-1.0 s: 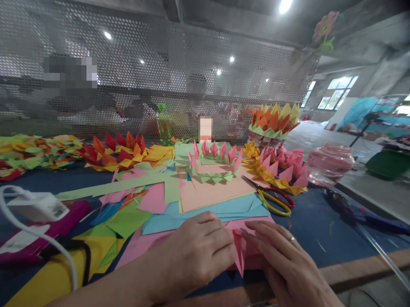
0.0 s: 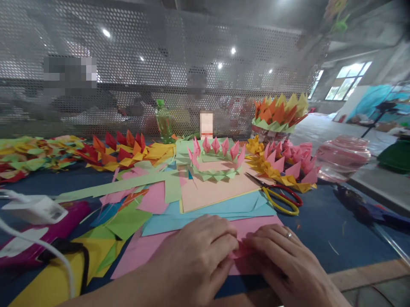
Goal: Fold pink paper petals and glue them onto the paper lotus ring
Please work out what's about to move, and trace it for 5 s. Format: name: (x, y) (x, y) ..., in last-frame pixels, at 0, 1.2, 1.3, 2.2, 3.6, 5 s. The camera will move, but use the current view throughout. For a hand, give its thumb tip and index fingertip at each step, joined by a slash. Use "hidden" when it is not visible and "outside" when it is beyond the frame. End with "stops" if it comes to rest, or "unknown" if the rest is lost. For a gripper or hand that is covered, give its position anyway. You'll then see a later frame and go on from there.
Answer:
pink folded paper petal: (241, 248) (240, 246) (240, 245) (241, 241) (230, 237) (230, 237)
left hand: (232, 255)/(241, 256) (234, 242)/(234, 251) (235, 240)/(234, 249) (232, 236)/(233, 247) (211, 251)/(240, 225) (210, 245)/(212, 264)
right hand: (265, 252)/(246, 248) (251, 246)/(249, 251) (250, 247)/(250, 250) (265, 246)/(248, 247) (255, 258)/(243, 254) (265, 259)/(257, 267)

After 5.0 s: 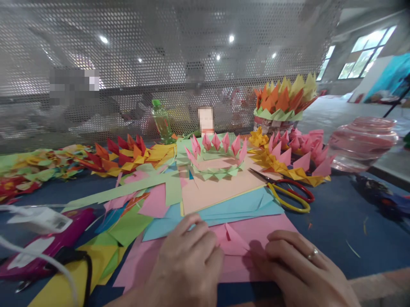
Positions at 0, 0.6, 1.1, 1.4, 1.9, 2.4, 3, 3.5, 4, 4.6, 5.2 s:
pink folded paper petal: (231, 240) (231, 246) (235, 249) (220, 223) (210, 216) (218, 176) (213, 180) (212, 186) (212, 188) (216, 201) (246, 249)
left hand: (209, 251)/(213, 271) (223, 226)/(212, 237) (233, 259)/(224, 244) (223, 220)/(216, 221) (218, 205)/(215, 209) (227, 175)/(227, 182) (210, 182)/(211, 189) (212, 185)/(212, 193) (211, 183)/(210, 186) (219, 193)/(217, 198) (237, 249)/(252, 249)
right hand: (271, 265)/(263, 273) (281, 271)/(254, 271) (279, 273)/(254, 281) (256, 194)/(233, 198) (208, 200)/(207, 192) (219, 170)/(216, 163) (216, 178)/(214, 171) (215, 179)/(213, 171) (212, 185)/(211, 178) (222, 209)/(219, 204) (265, 250)/(255, 260)

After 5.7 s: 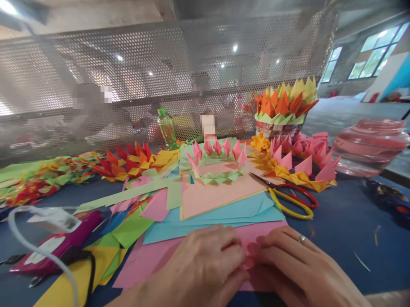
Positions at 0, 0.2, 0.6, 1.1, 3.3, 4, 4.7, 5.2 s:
pink folded paper petal: (249, 254) (248, 256) (245, 256) (246, 254) (233, 249) (226, 238) (214, 192) (216, 194)
left hand: (244, 267)/(241, 277) (243, 262)/(242, 275) (237, 253)/(240, 264) (231, 250)/(235, 266) unknown
right hand: (268, 261)/(258, 266) (265, 258)/(258, 262) (260, 257)/(259, 261) (265, 253)/(261, 258) (263, 245)/(255, 245) (240, 234)/(236, 227) (214, 203)/(215, 201) (221, 206)/(214, 208)

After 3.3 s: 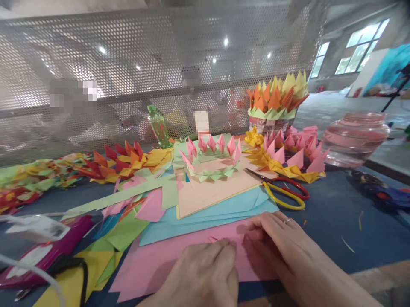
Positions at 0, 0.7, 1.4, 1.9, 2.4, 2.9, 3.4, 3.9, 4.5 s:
pink folded paper petal: (231, 244) (224, 233) (211, 189) (212, 192) (216, 190) (213, 196) (213, 199) (214, 192) (215, 193)
right hand: (260, 237)/(251, 238) (237, 228)/(233, 222) (211, 201)/(211, 198) (217, 203)/(211, 205) (212, 205)/(213, 203) (210, 203)/(216, 201) stops

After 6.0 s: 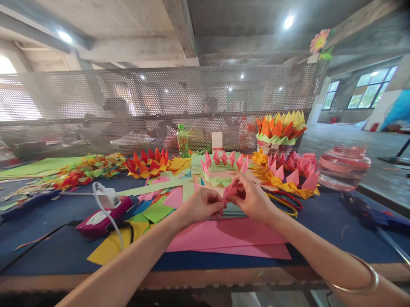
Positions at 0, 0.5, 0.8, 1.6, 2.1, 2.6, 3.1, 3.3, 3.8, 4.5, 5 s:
right hand: (224, 194)/(227, 190) (225, 194)/(227, 188) (226, 198)/(228, 186) (229, 198)/(230, 183) (227, 190)/(229, 182) (227, 192)/(229, 182) (229, 196)/(231, 183) (228, 198)/(230, 183) (226, 192)/(230, 174) (227, 197)/(227, 179) (226, 194)/(230, 178)

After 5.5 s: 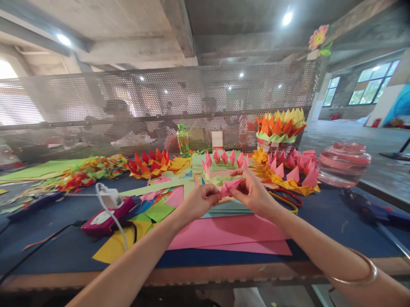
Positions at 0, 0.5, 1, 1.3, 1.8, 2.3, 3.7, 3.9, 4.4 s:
pink folded paper petal: (229, 188) (230, 187) (225, 193) (217, 183) (217, 183) (216, 185) (204, 178) (203, 177) (206, 180)
blue hot glue gun: (365, 207) (365, 207) (365, 207) (365, 207) (365, 207) (365, 207) (227, 184) (233, 186) (232, 190)
left hand: (226, 196)/(222, 200) (224, 190)/(220, 191) (224, 197)/(225, 196) (223, 187)/(219, 193) (221, 186)/(219, 191) (214, 178)/(215, 184) (202, 170)/(204, 172) (200, 169)/(202, 170) (204, 169)/(205, 170)
right hand: (227, 188)/(229, 178) (232, 177)/(231, 176) (228, 182)/(227, 182) (230, 179)/(227, 182) (220, 200)/(221, 199) (229, 193)/(230, 193) (221, 191)/(223, 190) (226, 194)/(231, 193) (226, 196)/(232, 197)

